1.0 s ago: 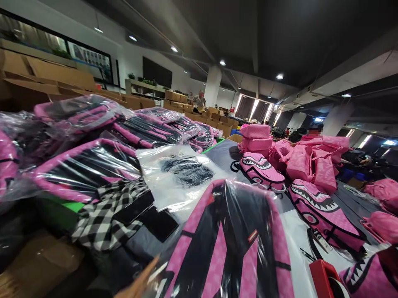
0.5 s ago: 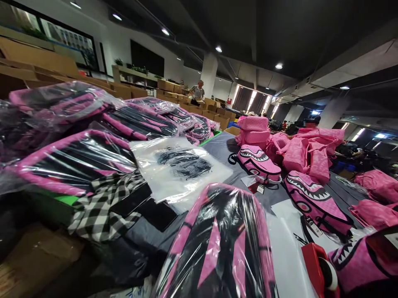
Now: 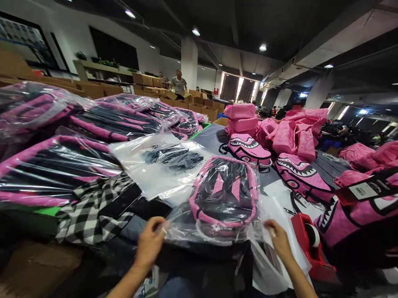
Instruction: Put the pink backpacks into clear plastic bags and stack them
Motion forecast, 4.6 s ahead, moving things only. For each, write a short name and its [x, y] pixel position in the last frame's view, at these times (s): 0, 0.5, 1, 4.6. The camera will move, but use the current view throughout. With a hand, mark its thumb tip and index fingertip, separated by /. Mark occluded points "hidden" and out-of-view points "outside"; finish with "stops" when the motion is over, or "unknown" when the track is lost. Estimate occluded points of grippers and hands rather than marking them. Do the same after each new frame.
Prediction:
left hand: [173, 226]/[166, 230] [237, 255]/[240, 246] [243, 260]/[253, 264] [156, 249]/[158, 240]
right hand: [263, 229]/[264, 233] [246, 278]/[255, 246] outside/[252, 280] unknown

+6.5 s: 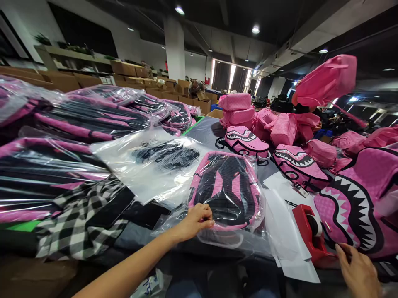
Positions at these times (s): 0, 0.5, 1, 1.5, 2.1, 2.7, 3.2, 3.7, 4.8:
left hand: [214, 222]/[208, 228] [216, 221]/[206, 226] [215, 220]/[208, 225] [214, 220]/[209, 225] [216, 221]/[211, 224] [197, 211]/[194, 214] [197, 210]/[197, 212] stops
right hand: [333, 245]/[336, 250] [330, 245]/[327, 251] unknown

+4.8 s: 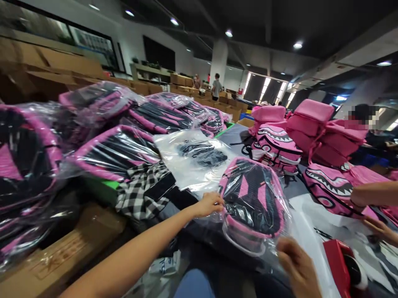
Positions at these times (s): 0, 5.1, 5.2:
left hand: [223, 208]/[223, 210] [211, 168]/[210, 172] [214, 170]/[214, 172]
right hand: [283, 250]/[279, 257] [236, 179]/[229, 174] [228, 175]/[218, 167]

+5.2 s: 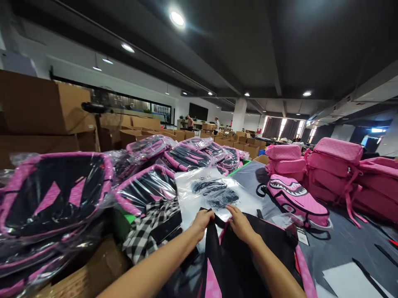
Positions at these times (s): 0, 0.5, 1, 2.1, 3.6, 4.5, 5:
pink backpack with black back panel: [255, 263] [257, 262] [268, 273] [260, 286] [263, 290] [256, 271] [257, 269]
left hand: [218, 214]/[217, 216] [231, 206]/[227, 210] [256, 217]/[257, 217] [236, 262]/[240, 250] [289, 286]/[283, 254] [282, 273]/[279, 250] [283, 273]/[279, 249]
right hand: [233, 222]/[222, 210] [247, 253]/[234, 245] unknown

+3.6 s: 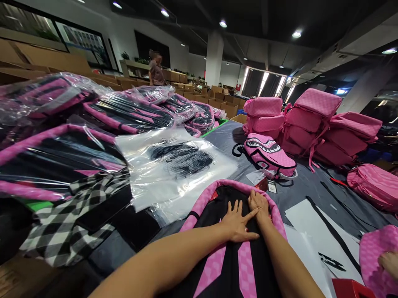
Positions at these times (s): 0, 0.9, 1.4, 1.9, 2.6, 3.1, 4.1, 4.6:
pink backpack with black back panel: [235, 240] [225, 228] [225, 225] [226, 227] [227, 228] [234, 257] [233, 257] [231, 268]
left hand: [260, 236]/[256, 209] [254, 228]/[253, 207] [255, 226]/[253, 206] unknown
right hand: [251, 196]/[250, 195] [236, 187]/[232, 187] [228, 182]/[231, 186] [228, 183]/[232, 183] [232, 189]/[228, 185] [239, 244]/[242, 226] outside [230, 222]/[236, 222]

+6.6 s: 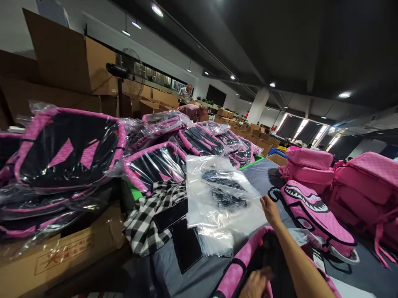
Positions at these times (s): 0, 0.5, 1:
clear plastic bag with black print: [223, 192] [222, 213] [210, 227]
right hand: [257, 200]/[260, 206] [225, 272]/[221, 260] [223, 251]/[219, 255]

